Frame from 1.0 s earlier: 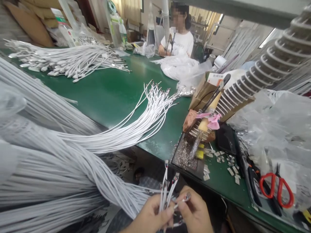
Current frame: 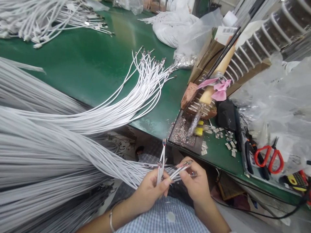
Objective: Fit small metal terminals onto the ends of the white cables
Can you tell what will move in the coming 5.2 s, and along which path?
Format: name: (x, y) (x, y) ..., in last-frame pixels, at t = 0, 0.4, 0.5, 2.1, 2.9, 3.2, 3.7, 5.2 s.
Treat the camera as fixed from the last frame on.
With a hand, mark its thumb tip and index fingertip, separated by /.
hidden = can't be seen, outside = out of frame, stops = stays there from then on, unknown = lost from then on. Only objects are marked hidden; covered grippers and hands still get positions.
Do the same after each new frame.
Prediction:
small bunch of white cables with metal tips: (163, 172) (162, 172) (162, 172) hidden hidden (156, 163) (161, 162) (166, 134)
right hand: (180, 171)/(178, 173) (179, 171)/(182, 178) (178, 171)/(180, 178) unknown

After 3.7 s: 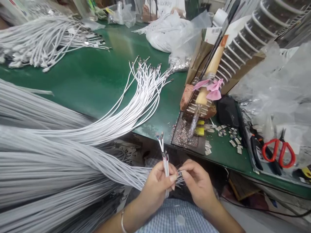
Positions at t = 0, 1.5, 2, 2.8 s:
small bunch of white cables with metal tips: (166, 165) (167, 138) (170, 135) (171, 140)
left hand: (178, 175)/(172, 176) (180, 145)/(177, 144) (182, 141)/(179, 143) (179, 147)/(180, 147)
right hand: (183, 172)/(180, 175) (193, 153)/(191, 155) (195, 151)/(193, 152) (194, 153)/(193, 155)

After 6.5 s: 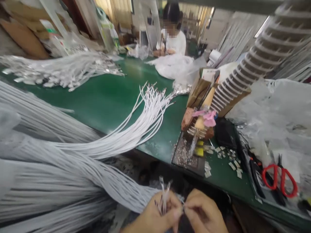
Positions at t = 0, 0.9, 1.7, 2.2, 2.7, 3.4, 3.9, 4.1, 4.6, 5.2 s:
small bunch of white cables with metal tips: (164, 202) (170, 181) (171, 162) (172, 161) (170, 162) (171, 160) (165, 168) (166, 169) (166, 168) (173, 177)
small metal terminal: hidden (187, 187) (190, 166) (191, 164) (189, 164) (191, 162) (219, 176) (223, 177) hidden hidden
small metal terminal: hidden hidden hidden hidden hidden hidden hidden hidden (224, 182) (195, 185)
left hand: (182, 211)/(180, 216) (184, 185)/(183, 196) (187, 167)/(183, 168) (188, 165)/(184, 168) (185, 164)/(181, 167) (186, 162)/(181, 164) (182, 172)/(177, 176) (182, 173)/(178, 177) (182, 173)/(178, 176) (188, 185)/(186, 189)
right hand: (189, 214)/(185, 212) (208, 196)/(199, 190) (197, 176)/(196, 176) (198, 175)/(197, 174) (197, 176)/(195, 177) (197, 173)/(196, 176) (222, 183)/(225, 184) (232, 183)/(235, 185) (226, 191)/(225, 184) (201, 191)/(198, 188)

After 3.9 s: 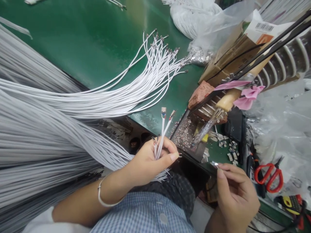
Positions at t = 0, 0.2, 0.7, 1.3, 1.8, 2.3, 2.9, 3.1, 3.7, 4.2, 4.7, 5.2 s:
small bunch of white cables with metal tips: (159, 146) (160, 148) (160, 147) (166, 157) (165, 156) (166, 144) (169, 140) (169, 140) (168, 140) (169, 136) (168, 137) (169, 140)
small metal terminal: hidden hidden (216, 170) (189, 170) (186, 170) (189, 157) (193, 151) stops
left hand: (179, 155)/(172, 158) (179, 157)/(172, 159) (179, 156)/(172, 158) (183, 169)/(179, 172) (180, 170)/(177, 172) (184, 156)/(180, 159) (188, 150)/(186, 154) (188, 149)/(186, 154) (185, 151)/(183, 153) (187, 148)/(183, 150) (187, 148)/(182, 150) (187, 150)/(183, 154)
right hand: (217, 172)/(220, 174) (226, 173)/(227, 175) (215, 178)/(216, 172) (194, 176)/(192, 174) (192, 175)/(189, 168) unknown

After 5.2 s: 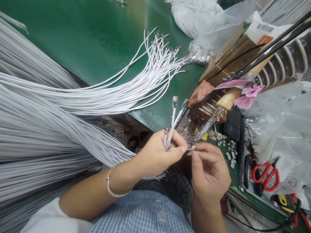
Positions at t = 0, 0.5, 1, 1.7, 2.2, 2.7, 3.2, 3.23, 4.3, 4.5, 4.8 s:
small bunch of white cables with metal tips: (169, 138) (167, 142) (172, 168) (180, 175) (180, 174) (173, 184) (173, 177) (173, 177) stops
small metal terminal: (192, 148) (190, 153) (189, 185) (188, 198) (175, 191) hidden hidden hidden hidden hidden hidden
left hand: (187, 148)/(183, 152) (186, 151)/(182, 154) (183, 186)/(180, 186) (186, 179)/(181, 196) (183, 171)/(174, 180) (180, 166)/(184, 177) (177, 180)/(174, 184) (177, 180)/(175, 183) (179, 185)/(178, 188) (180, 185)/(176, 189) (179, 185)/(178, 187)
right hand: (194, 156)/(195, 156) (192, 159)/(192, 161) (209, 172)/(209, 166) (207, 170)/(203, 160) unknown

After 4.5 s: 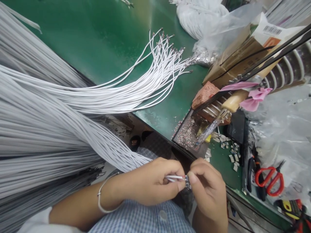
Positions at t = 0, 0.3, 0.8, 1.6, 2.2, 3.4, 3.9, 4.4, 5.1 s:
small bunch of white cables with metal tips: (175, 178) (173, 178) (174, 163) (175, 149) (174, 148) (175, 153) hidden hidden hidden
large curved bundle of white cables with terminals: (140, 88) (140, 88) (140, 88) (140, 88) (140, 88) (140, 88) (140, 88) (130, 94) (130, 97)
left hand: (183, 185)/(179, 189) (182, 185)/(181, 187) (185, 164)/(184, 170) (190, 148)/(185, 150) (188, 148)/(183, 151) (187, 155)/(184, 158) (142, 120)/(141, 121) (117, 99)/(103, 97) (117, 99)/(110, 105)
right hand: (190, 175)/(190, 184) (190, 176)/(189, 185) (205, 172)/(199, 166) (197, 158)/(197, 159) (195, 158)/(195, 160) (196, 162)/(196, 163) (212, 173)/(218, 174) unknown

